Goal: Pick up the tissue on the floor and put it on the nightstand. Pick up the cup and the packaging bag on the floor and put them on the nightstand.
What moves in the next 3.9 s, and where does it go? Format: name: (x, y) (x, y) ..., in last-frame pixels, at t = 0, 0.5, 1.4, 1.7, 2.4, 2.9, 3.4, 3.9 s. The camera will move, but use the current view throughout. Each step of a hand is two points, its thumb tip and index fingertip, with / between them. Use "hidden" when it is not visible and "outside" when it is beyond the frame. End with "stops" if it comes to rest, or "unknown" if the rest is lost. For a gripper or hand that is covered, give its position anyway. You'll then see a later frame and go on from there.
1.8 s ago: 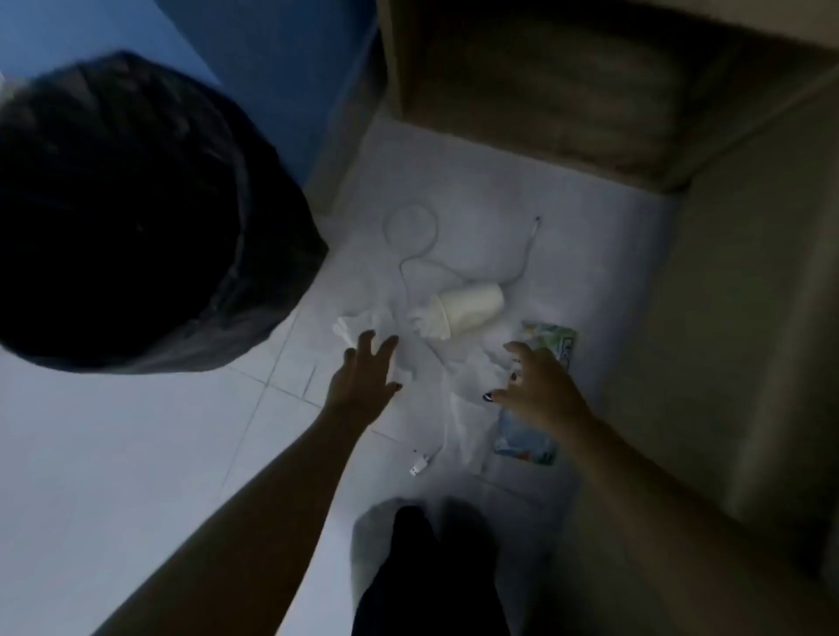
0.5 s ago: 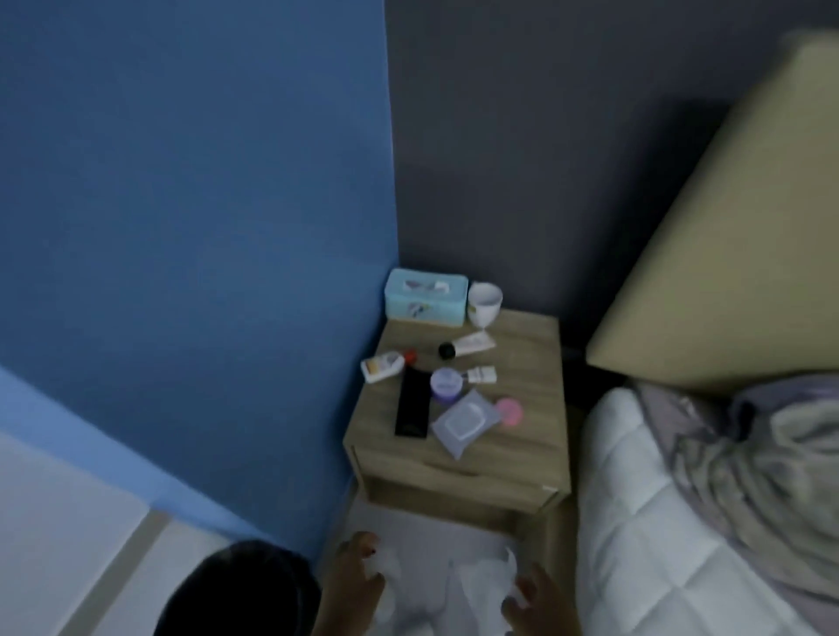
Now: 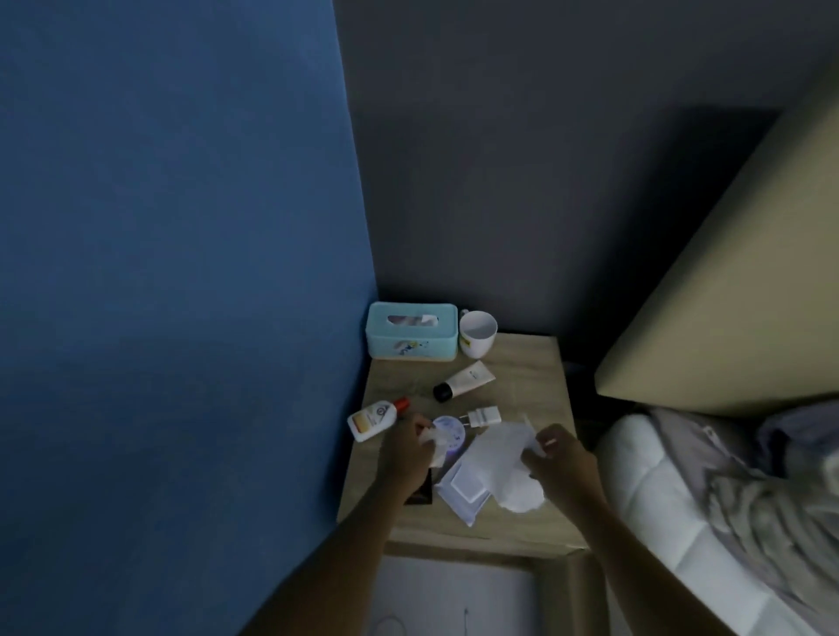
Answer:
small crumpled white tissue: (437, 443) (443, 393) (429, 392) stops
large white tissue: (505, 462) (481, 398) (472, 398) stops
white paper cup: outside outside outside outside outside outside (455, 457) (438, 398)
colorful printed packaging bag: outside outside outside outside outside outside (577, 517) (539, 438)
left hand: (431, 440)/(432, 433) (453, 383)/(436, 373) outside/(426, 612) outside outside outside (452, 470)/(430, 404) (439, 398)/(421, 361)
right hand: (523, 454)/(532, 446) (483, 396)/(498, 389) outside outside outside outside (559, 509)/(574, 496) (529, 428)/(539, 423)

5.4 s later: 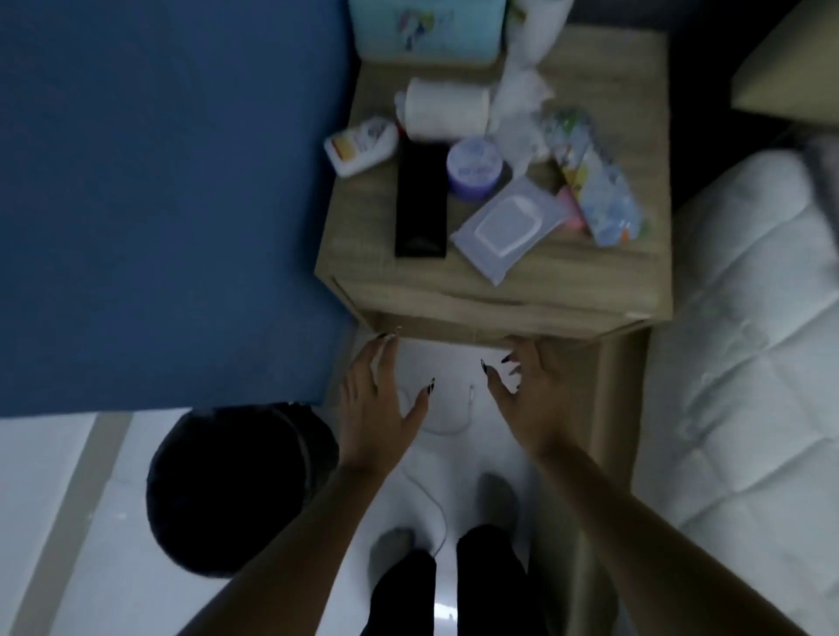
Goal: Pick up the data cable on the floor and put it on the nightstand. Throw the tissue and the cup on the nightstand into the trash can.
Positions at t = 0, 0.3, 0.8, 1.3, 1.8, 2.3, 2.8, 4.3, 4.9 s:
white data cable: (414, 480) (414, 480) (410, 450) (457, 472) hidden hidden outside (728, 142) (681, 152)
left hand: (428, 387)/(388, 336) (418, 443)/(378, 408) (402, 459)/(404, 458) (422, 462)/(428, 471) (664, 64)/(685, 91) outside (424, 62)/(421, 74) (554, 174)/(513, 165) (545, 181)/(484, 151)
right hand: (487, 371)/(501, 344) (453, 446)/(464, 405) (449, 469)/(453, 453) (495, 484)/(502, 481) (724, 321)/(765, 265) outside outside (616, 107)/(606, 66) (634, 102)/(615, 90)

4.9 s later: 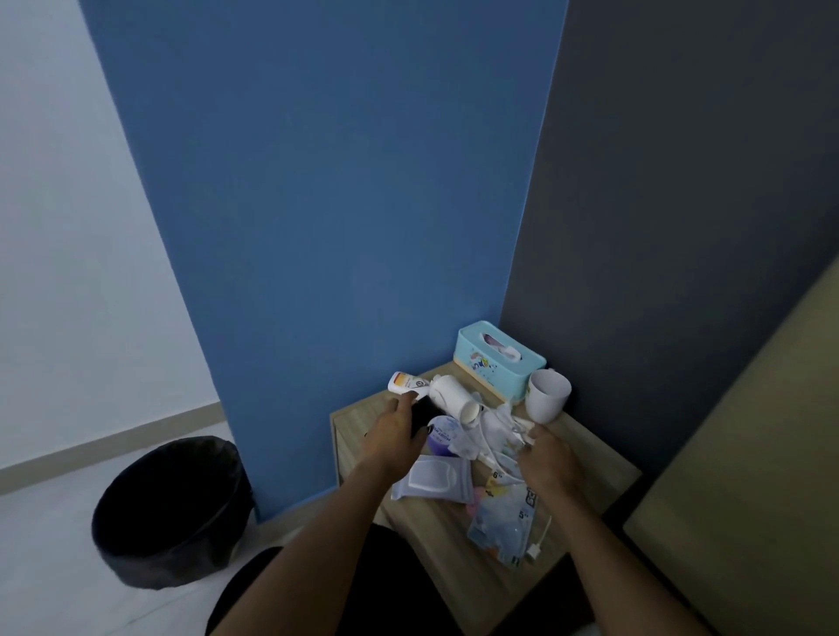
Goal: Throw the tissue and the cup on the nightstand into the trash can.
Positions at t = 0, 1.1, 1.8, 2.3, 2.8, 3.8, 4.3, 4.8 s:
large white tissue: (488, 434) (488, 434) (488, 434) (481, 435) (484, 431) (484, 369) (481, 390) (470, 401)
white paper cup: (454, 399) (454, 399) (461, 403) (460, 408) (457, 401) (429, 348) (421, 342) (421, 367)
white data cable: (501, 467) (498, 429) stops
left hand: (428, 425)/(414, 392) (451, 414)/(430, 384) (464, 377)/(438, 350) (464, 388)/(446, 376) (465, 392)/(445, 386) (436, 345)/(417, 337) (426, 337)/(404, 331) (428, 361)/(407, 354)
right hand: (528, 446)/(528, 436) (534, 422)/(530, 414) (492, 408)/(493, 401) (491, 412)/(496, 403) (501, 411)/(503, 397) (486, 333)/(503, 340) (482, 347)/(493, 352) (475, 395)/(480, 382)

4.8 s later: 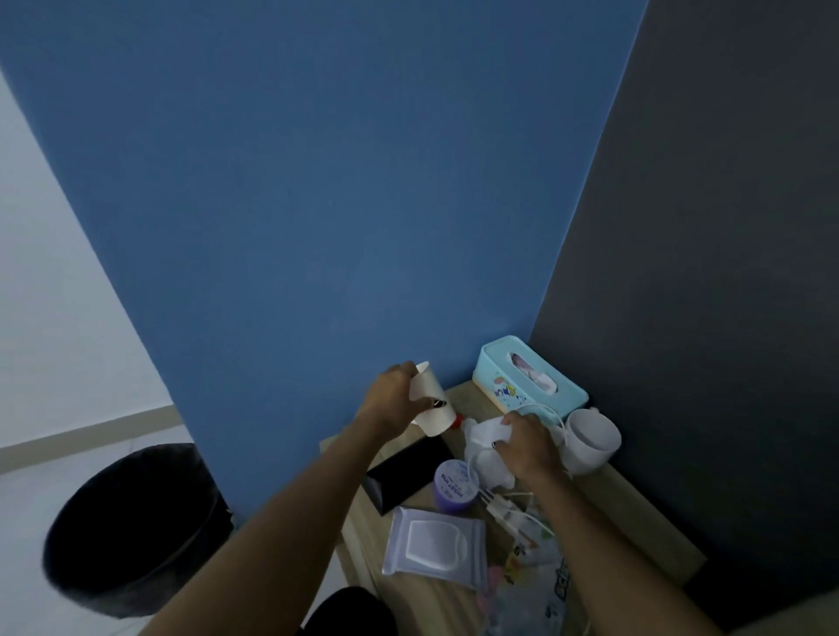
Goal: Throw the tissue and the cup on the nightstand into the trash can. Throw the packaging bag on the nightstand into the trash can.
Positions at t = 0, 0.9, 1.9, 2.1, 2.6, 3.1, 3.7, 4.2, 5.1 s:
large white tissue: (489, 447) (459, 438) (285, 518) (169, 577) (150, 507) (154, 547) stops
white paper cup: (430, 401) (414, 414) (227, 507) (91, 569) (83, 512) hidden hidden hidden hidden
colorful printed packaging bag: (528, 590) (528, 590) (528, 590) (528, 590) (528, 590) (528, 590) (528, 590) outside (549, 555)
left hand: (439, 400)/(413, 386) (421, 415)/(399, 401) (234, 489)/(226, 477) (90, 548)/(89, 551) (84, 508)/(85, 525) (106, 510)/(109, 514) (149, 524)/(151, 516) (410, 595)/(385, 544) outside/(390, 570)
right hand: (496, 439)/(502, 422) (468, 439)/(469, 431) (274, 499)/(273, 489) (160, 540)/(159, 543) (140, 478)/(151, 486) (155, 508)/(158, 491) (258, 527)/(258, 507) (517, 598)/(533, 574) (525, 594)/(541, 558)

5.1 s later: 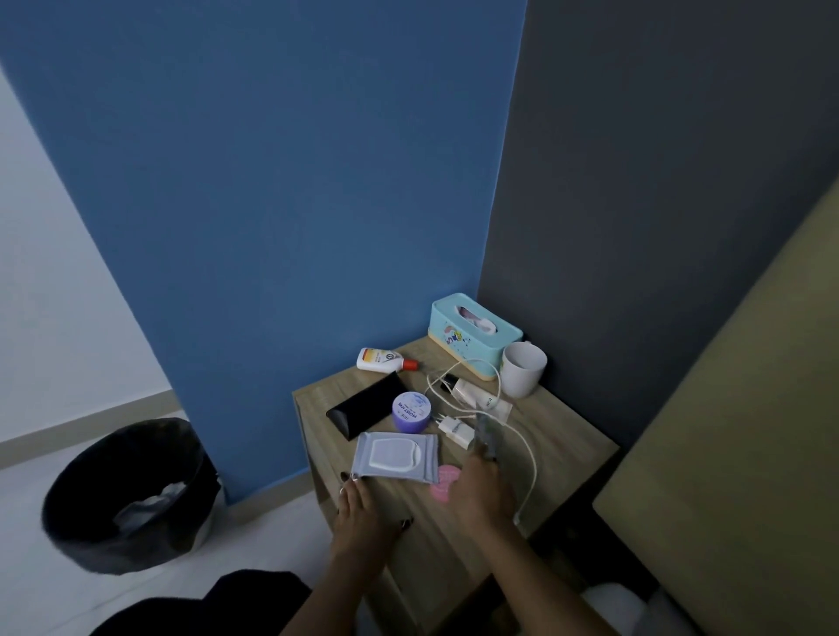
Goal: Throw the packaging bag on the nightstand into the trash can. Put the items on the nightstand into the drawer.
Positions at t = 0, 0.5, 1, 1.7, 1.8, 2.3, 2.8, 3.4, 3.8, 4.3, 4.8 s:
colorful printed packaging bag: (485, 443) (404, 420) (309, 394) (128, 448) (102, 441) (117, 473) (126, 503) (137, 505) stops
left hand: (413, 517)/(356, 470) (399, 505)/(355, 461) (165, 441)/(167, 448) (67, 501)/(69, 506) (50, 500)/(50, 503) (55, 515)/(40, 513) (53, 531)/(31, 524) (45, 525)/(21, 513) (159, 537)/(152, 515) (271, 508)/(255, 492) (330, 468)/(307, 454)
right hand: (466, 472)/(479, 447) (449, 450)/(451, 435) (343, 373)/(349, 369) (162, 451)/(143, 445) (131, 443)/(114, 441) (123, 470)/(119, 477) (127, 467)/(127, 481) (180, 451)/(169, 462) (375, 492)/(368, 504) (390, 505)/(394, 488) (390, 501)/(395, 475)

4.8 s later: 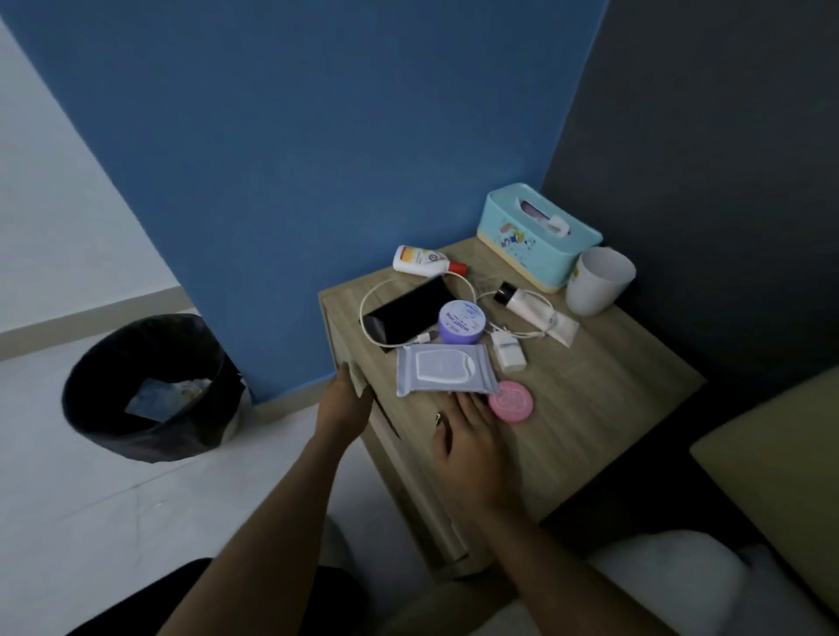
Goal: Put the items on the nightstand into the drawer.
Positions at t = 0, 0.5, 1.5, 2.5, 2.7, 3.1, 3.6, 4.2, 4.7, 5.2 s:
lavender wet wipes pack: (446, 368) (446, 368) (446, 368) (438, 369) (440, 371) (413, 365) (300, 399) (296, 409) (283, 406) (279, 420)
wooden nightstand drawer: (393, 452) (398, 453) (322, 504) (326, 482) (326, 482) (322, 483) (308, 475) (299, 461) (307, 458) (306, 464)
left hand: (371, 383)/(344, 364) (390, 384)/(346, 351) (273, 448)/(217, 380) (227, 379)/(236, 380) (231, 379)/(224, 375) (229, 377)/(220, 372) (235, 380)/(232, 370) (228, 379)/(226, 368) (230, 379)/(224, 368) (227, 382)/(231, 374)
right hand: (443, 425)/(448, 397) (448, 428)/(453, 399) (445, 428)/(448, 399) (452, 395)/(436, 340) (456, 398)/(438, 342) (439, 397)/(427, 363) (317, 428)/(315, 391) (292, 443)/(305, 393) (278, 439)/(293, 393) (298, 328)/(299, 319)

